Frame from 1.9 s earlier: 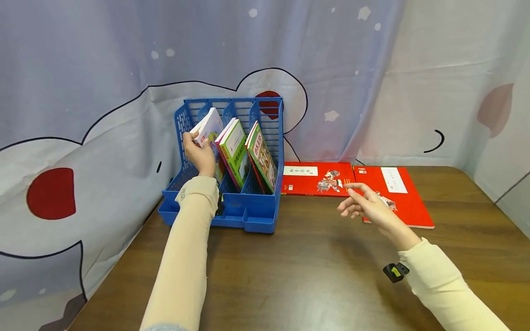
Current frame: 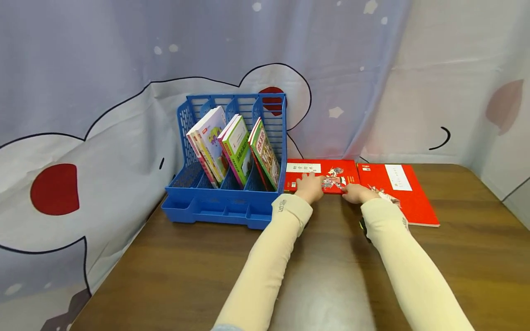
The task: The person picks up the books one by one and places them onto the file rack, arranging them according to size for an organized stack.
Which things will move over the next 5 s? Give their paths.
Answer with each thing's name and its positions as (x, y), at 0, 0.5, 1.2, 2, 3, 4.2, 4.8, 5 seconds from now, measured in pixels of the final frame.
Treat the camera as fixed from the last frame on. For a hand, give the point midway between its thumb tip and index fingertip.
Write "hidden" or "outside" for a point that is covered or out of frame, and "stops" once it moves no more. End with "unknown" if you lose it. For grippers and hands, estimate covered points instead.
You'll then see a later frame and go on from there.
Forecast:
red book titled 幼学琼林: (323, 177) (323, 178) (328, 197) (328, 204) (327, 205) (338, 186) (335, 147) (330, 133)
left hand: (318, 181) (316, 190) (313, 213) (316, 222) (314, 219) (312, 182) (288, 149) (284, 146)

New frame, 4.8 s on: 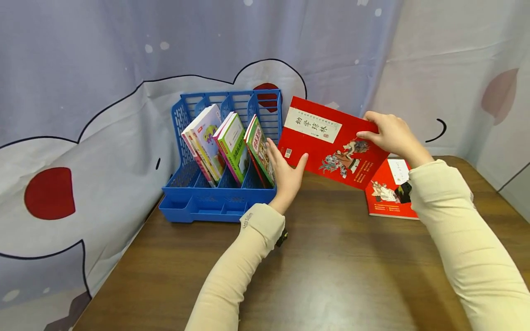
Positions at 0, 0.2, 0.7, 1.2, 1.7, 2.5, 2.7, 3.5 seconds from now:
red book titled 幼学琼林: (330, 143) (326, 129) (329, 102) (333, 107) (328, 118) (320, 134) (323, 135) hidden
left hand: (284, 146) (280, 143) (286, 136) (293, 111) (295, 120) (288, 134) (289, 136) unknown
right hand: (356, 133) (359, 130) (356, 127) (353, 133) (350, 144) (343, 147) (342, 146) unknown

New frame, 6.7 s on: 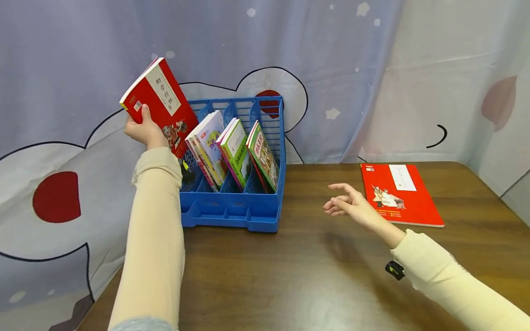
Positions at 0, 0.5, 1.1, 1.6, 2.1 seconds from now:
red book titled 幼学琼林: (163, 109) (175, 136) (183, 150) stops
left hand: (143, 104) (162, 132) (174, 148) (181, 147) (167, 145)
right hand: (326, 193) (326, 194) (330, 193) (332, 193) (337, 192)

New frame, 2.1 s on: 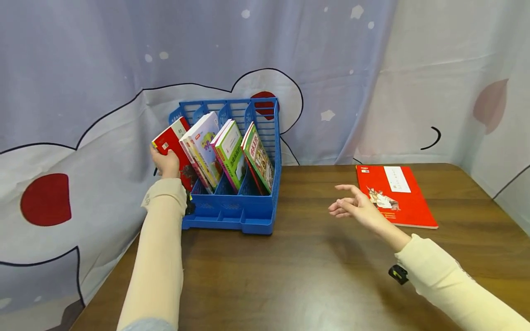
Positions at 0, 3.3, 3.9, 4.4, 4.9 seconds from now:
red book titled 孙子兵法 三十六计: (395, 195) (379, 185) (351, 146) (334, 144) (326, 147)
left hand: (161, 147) (352, 205) (315, 164) (304, 160) (303, 164)

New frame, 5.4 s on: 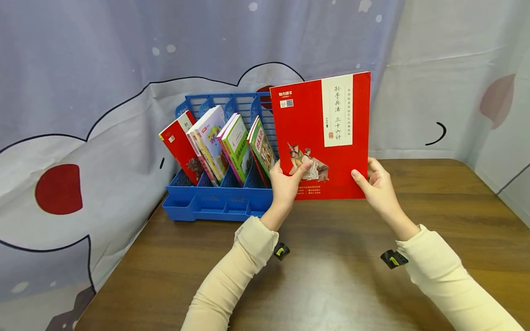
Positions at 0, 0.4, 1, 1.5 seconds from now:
red book titled 孙子兵法 三十六计: (322, 138) (326, 146) (318, 152) (314, 145)
left hand: (301, 158) (302, 162) (286, 124) (282, 114)

